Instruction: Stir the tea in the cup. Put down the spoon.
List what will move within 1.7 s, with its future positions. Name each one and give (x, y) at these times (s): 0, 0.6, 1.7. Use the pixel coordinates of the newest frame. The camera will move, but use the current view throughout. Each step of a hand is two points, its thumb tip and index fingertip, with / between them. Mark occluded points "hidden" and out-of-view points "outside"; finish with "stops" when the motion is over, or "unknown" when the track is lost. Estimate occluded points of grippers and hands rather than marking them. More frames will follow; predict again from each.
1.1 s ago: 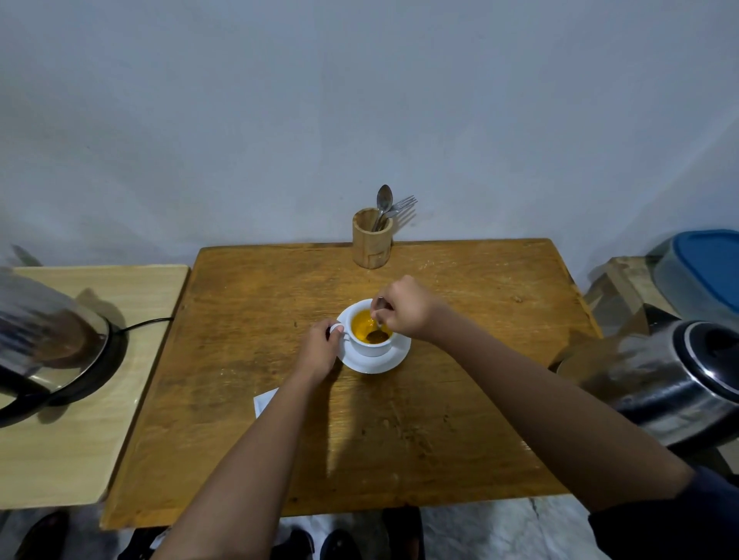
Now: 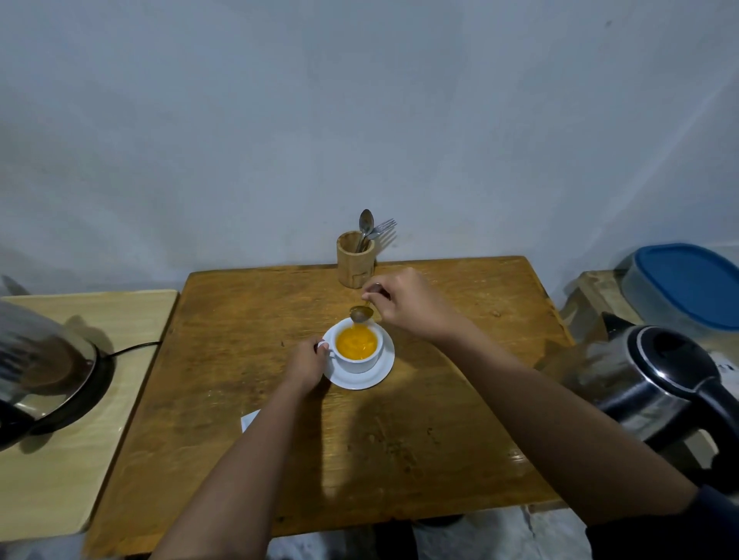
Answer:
metal spoon: (368, 303) (387, 303) (416, 369)
right hand: (366, 293)/(362, 294) (421, 297)/(415, 296) (424, 386)/(420, 383)

